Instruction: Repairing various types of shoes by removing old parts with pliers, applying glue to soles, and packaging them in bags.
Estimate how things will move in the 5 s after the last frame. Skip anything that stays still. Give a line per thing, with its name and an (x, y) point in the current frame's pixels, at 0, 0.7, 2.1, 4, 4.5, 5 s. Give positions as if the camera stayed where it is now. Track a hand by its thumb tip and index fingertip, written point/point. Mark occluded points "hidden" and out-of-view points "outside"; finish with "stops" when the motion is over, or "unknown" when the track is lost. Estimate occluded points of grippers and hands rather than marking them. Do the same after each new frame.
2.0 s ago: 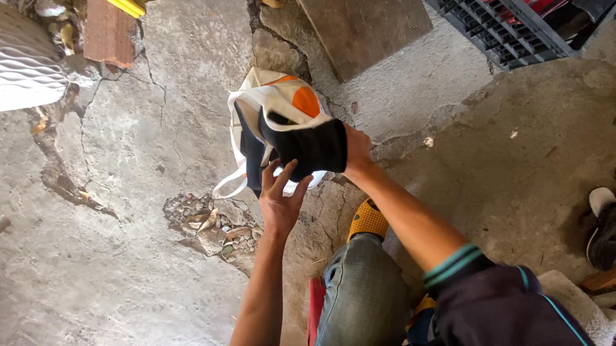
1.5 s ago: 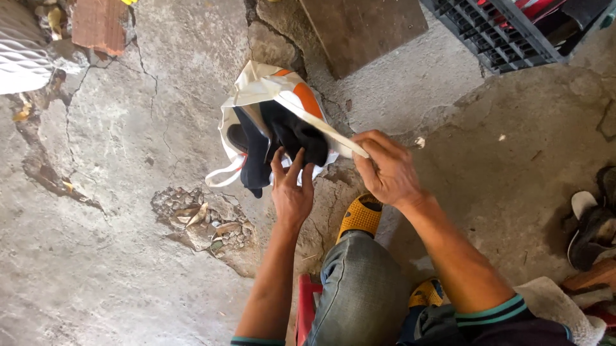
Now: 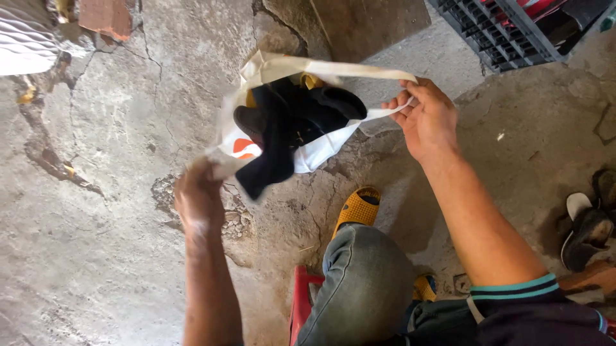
white tote bag with orange print: (289, 120) (301, 131) (300, 128) (274, 111) stops
black ankle boot: (318, 108) (328, 136) (336, 124) (291, 121) stops
black ankle boot: (264, 149) (278, 136) (263, 157) (246, 137) (246, 137) hidden
left hand: (210, 159)/(217, 161) (263, 156)/(251, 129) (251, 147)/(252, 152) outside/(402, 322) outside/(464, 308) outside/(535, 345)
right hand: (410, 84)/(403, 84) (373, 161)/(371, 130) (378, 103)/(396, 107) unknown

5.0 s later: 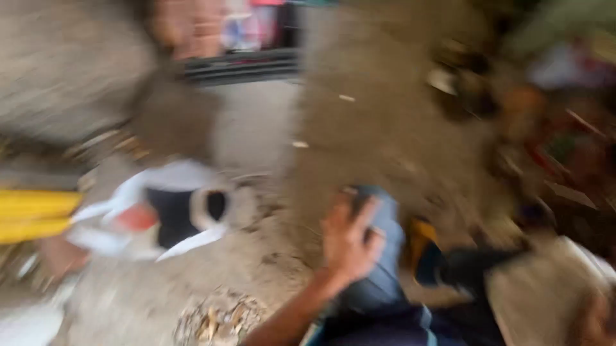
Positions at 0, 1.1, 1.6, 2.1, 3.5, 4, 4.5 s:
dark gray leather loafer: hidden (447, 53) (447, 53) (447, 53) (447, 53) (442, 58) (448, 68)
right hand: (605, 306)/outside outside outside outside (445, 86)/(457, 73) (425, 74)/(431, 54) (445, 79)/(447, 80)

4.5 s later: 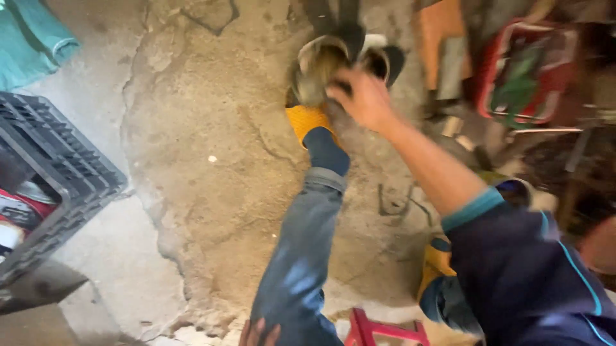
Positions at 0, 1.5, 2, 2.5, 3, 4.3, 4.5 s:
dark gray leather loafer: (373, 65) outside outside outside outside outside outside
left hand: (280, 335)/(279, 327) outside outside outside outside outside outside
right hand: (329, 89)/(333, 82) outside outside outside outside outside outside

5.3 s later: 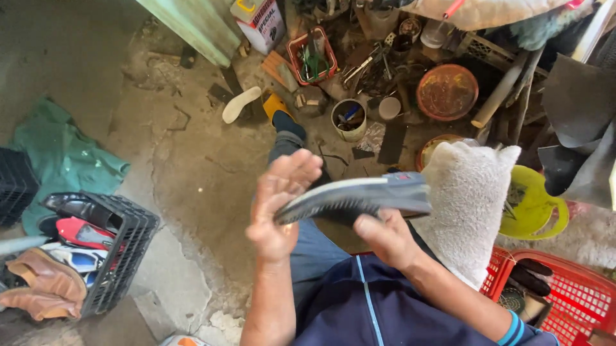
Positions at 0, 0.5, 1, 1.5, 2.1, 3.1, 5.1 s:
dark gray leather loafer: (354, 200) (373, 228) (391, 221) (396, 222) (381, 226) (400, 217) (445, 212)
left hand: (252, 231)/(289, 163) (283, 217)/(318, 222) (355, 223)/(373, 209) (348, 218)/(364, 193) (343, 208)/(395, 201) (332, 213)/(356, 189) (363, 216)/(360, 201)
right hand: (355, 217)/(339, 212) (359, 248)/(344, 236) (405, 266)/(376, 223) (417, 259)/(376, 218) (430, 204)/(388, 199) (400, 233)/(373, 219) (383, 241)/(378, 229)

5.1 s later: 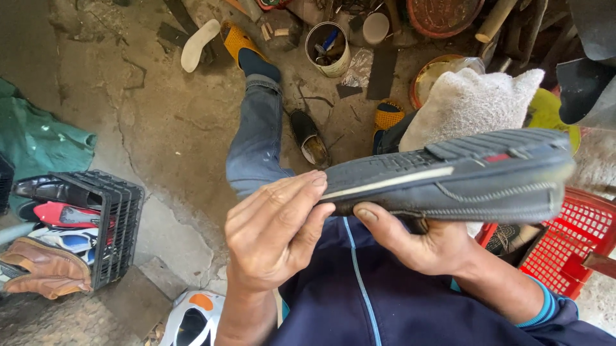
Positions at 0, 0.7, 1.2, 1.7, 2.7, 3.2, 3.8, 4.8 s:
dark gray leather loafer: (438, 181) (384, 171) (372, 183) (389, 179) (392, 182) (338, 192) (291, 174) (445, 153)
left hand: (328, 203)/(323, 184) (308, 220)/(293, 189) (334, 255)/(319, 203) (405, 257)/(397, 216) (359, 204)/(371, 206) (313, 224)/(316, 133) (210, 173)/(257, 122) (447, 119)/(446, 99)
right hand: (364, 214)/(357, 200) (388, 162)/(369, 162) (398, 162)/(378, 159) (416, 140)/(382, 142) (430, 163)/(398, 172) (364, 151)/(341, 155) (503, 177)/(481, 159) (505, 274)/(517, 274)

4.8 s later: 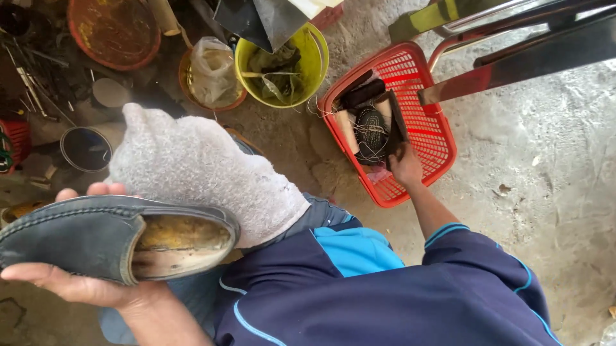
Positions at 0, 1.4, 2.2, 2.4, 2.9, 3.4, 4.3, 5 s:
dark gray leather loafer: (120, 240) (119, 267) (109, 277) (112, 281) (124, 266) (97, 276) (117, 263) (100, 293)
dark blue-gray insole: (397, 120) (221, 197) (278, 2) hidden hidden hidden hidden hidden
dark blue-gray insole: hidden (378, 163) (378, 163) (378, 163) (378, 163) (378, 163) (392, 133) (263, 154)
left hand: (14, 275)/(71, 199) (4, 323)/(37, 236) outside/(31, 242) outside/(34, 253) (7, 323)/(54, 234) outside/(32, 248) (11, 323)/(53, 235) outside/(31, 274)
right hand: (393, 155)/(402, 144) (269, 199)/(247, 181) (327, 32)/(333, 31) outside outside (367, 112)/(374, 115) (390, 137)/(388, 123) (299, 144)/(296, 143)

